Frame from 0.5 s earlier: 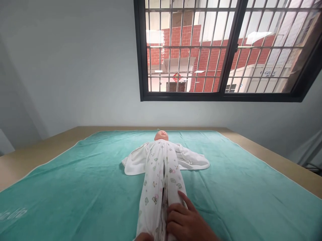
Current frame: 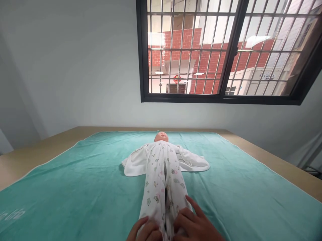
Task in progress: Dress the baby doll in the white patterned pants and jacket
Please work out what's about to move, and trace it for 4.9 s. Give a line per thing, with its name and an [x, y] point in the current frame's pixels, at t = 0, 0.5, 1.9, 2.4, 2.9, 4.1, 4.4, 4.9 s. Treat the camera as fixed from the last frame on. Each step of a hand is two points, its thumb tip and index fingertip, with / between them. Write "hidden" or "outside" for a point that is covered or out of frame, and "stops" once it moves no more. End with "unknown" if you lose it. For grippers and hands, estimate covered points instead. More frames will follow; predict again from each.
white patterned baby pants: [164, 187] [164, 186] [165, 175] [164, 170] [167, 171] [170, 173] stops
white patterned baby jacket: [140, 160] [140, 160] [140, 160] [140, 160] [144, 152] stops

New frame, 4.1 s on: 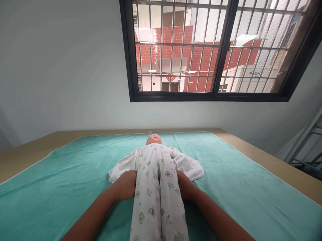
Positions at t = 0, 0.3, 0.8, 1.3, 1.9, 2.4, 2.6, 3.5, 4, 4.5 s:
white patterned baby jacket: [129, 164] [128, 164] [128, 164] [128, 164] [177, 167] [178, 168] [178, 167] [154, 161] [155, 158] [156, 166]
right hand: [166, 184]/[163, 185] [168, 185]/[164, 186] [169, 188]/[165, 189] [172, 187]/[174, 191] [193, 161]/[199, 169] [194, 163]/[200, 168] [194, 164]/[200, 168] [189, 153]/[187, 156] [152, 187]/[150, 186] [178, 160]/[175, 157]

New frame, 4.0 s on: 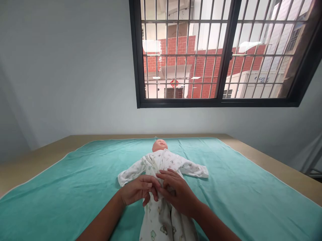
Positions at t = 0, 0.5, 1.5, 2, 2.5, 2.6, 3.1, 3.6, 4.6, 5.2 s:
white patterned baby jacket: [163, 163] [163, 170] stops
left hand: [152, 185]/[159, 188] [131, 160]/[132, 161] [122, 163]/[119, 164] [121, 162]/[119, 160] [114, 162]/[112, 160] [113, 165]/[111, 163] [111, 171]/[111, 166] [136, 166]/[136, 163] [157, 146]/[155, 149] [162, 150]/[159, 153]
right hand: [161, 189]/[160, 189] [185, 164]/[182, 162] [206, 165]/[205, 163] [204, 167]/[202, 162] [207, 168]/[204, 160] [208, 168]/[205, 159] [211, 167]/[209, 162] [192, 169]/[191, 161] [163, 147]/[164, 152] [164, 145]/[164, 150]

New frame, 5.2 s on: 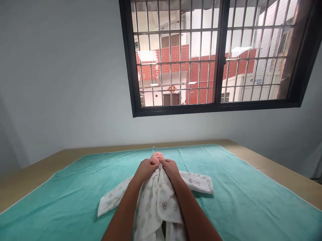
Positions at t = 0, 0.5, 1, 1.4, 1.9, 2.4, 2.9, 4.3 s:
left hand: [158, 165]/[155, 170] [159, 162]/[157, 164] [159, 162]/[157, 162] [158, 165]/[157, 161] [156, 167]/[154, 166] [158, 173]/[154, 172] [158, 171]/[156, 170] [155, 177]/[160, 170]
right hand: [160, 160]/[162, 166] [159, 160]/[159, 163] [159, 163]/[158, 163] [158, 167]/[158, 165] [157, 162]/[162, 168] [163, 177]/[167, 177] [165, 171]/[168, 175] [160, 176]/[161, 177]

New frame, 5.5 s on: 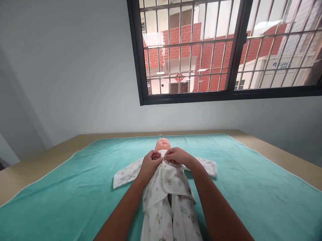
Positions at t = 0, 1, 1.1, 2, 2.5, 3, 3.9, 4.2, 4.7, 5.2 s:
left hand: [163, 159]/[161, 156] [161, 161]/[157, 157] [162, 161]/[158, 157] [159, 160]/[165, 158] [159, 159]/[164, 151] [159, 159]/[164, 151] [159, 159]/[164, 150] [158, 159]/[164, 154] [164, 180]/[164, 173] [165, 200]/[167, 191]
right hand: [166, 159]/[167, 161] [166, 161]/[167, 160] [166, 160]/[167, 160] [167, 155]/[163, 153] [167, 153]/[165, 154] [167, 153]/[168, 158] [168, 152]/[166, 154] [168, 151]/[167, 153] [170, 179]/[165, 170] [175, 196]/[172, 192]

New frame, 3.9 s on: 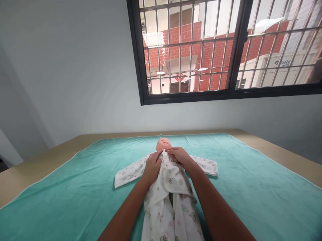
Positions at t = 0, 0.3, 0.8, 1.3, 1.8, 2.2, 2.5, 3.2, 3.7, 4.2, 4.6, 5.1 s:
left hand: [160, 158]/[165, 149] [159, 159]/[165, 153] [165, 179]/[165, 172] [166, 199]/[168, 190] [168, 197]/[168, 201] [166, 189]/[165, 196] [163, 173]/[165, 173] [164, 173]/[167, 174] [165, 171]/[166, 173] [166, 171]/[167, 174] [166, 172]/[167, 174] [166, 171]/[167, 171]
right hand: [169, 152]/[167, 154] [169, 151]/[168, 153] [171, 179]/[166, 170] [176, 196]/[173, 191] [176, 191]/[176, 198] [174, 190]/[174, 192] [173, 181]/[168, 176] [175, 183]/[168, 173] [174, 181]/[166, 174] [175, 182]/[167, 175] stops

